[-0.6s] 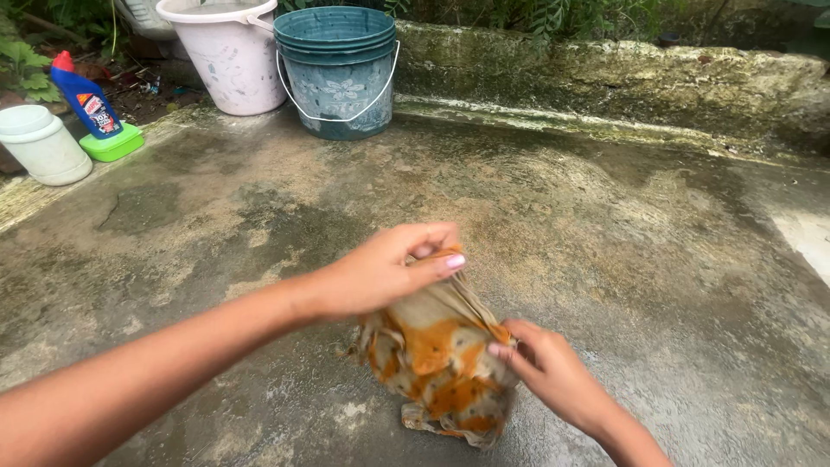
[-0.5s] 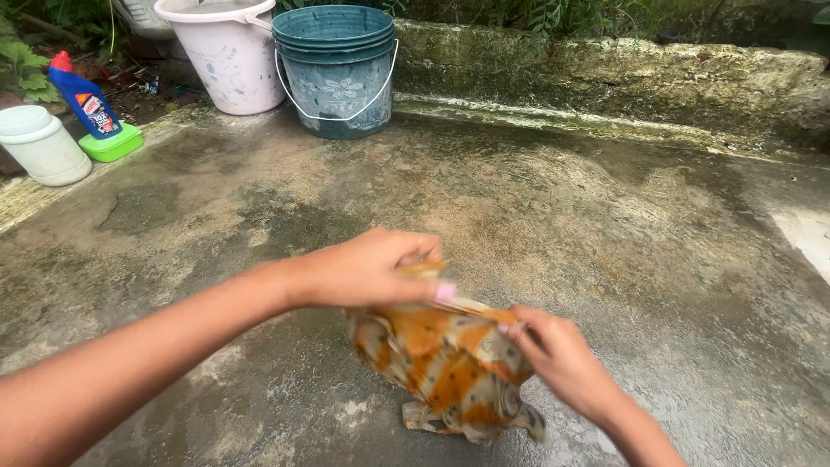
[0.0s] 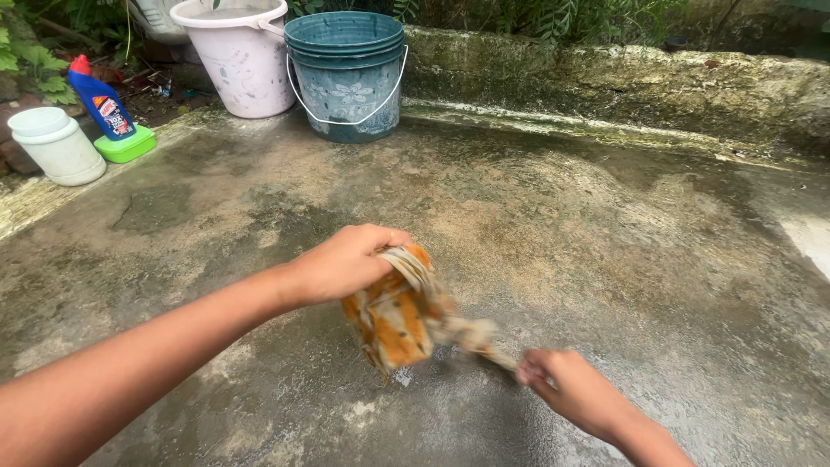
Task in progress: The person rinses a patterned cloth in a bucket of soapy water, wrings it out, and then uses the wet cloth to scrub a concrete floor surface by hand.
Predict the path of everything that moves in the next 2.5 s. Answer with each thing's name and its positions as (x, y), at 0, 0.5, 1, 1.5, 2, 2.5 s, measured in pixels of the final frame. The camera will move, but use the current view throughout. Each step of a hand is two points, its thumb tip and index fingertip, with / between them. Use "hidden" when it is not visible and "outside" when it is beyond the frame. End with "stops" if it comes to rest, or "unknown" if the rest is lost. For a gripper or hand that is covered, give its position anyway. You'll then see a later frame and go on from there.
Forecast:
orange and beige patterned cloth: (405, 315) (428, 333) (467, 322) (464, 336) (466, 366) (455, 324)
left hand: (391, 260)/(416, 267) (443, 288)/(445, 309) (409, 289)/(414, 299) (376, 305)/(365, 283) (354, 312)/(351, 308) (391, 347)/(395, 332)
right hand: (520, 366)/(524, 369) (437, 370)/(438, 339) (537, 296)/(523, 291) (561, 321)/(559, 334) (539, 302)/(532, 303) (548, 351)/(535, 346)

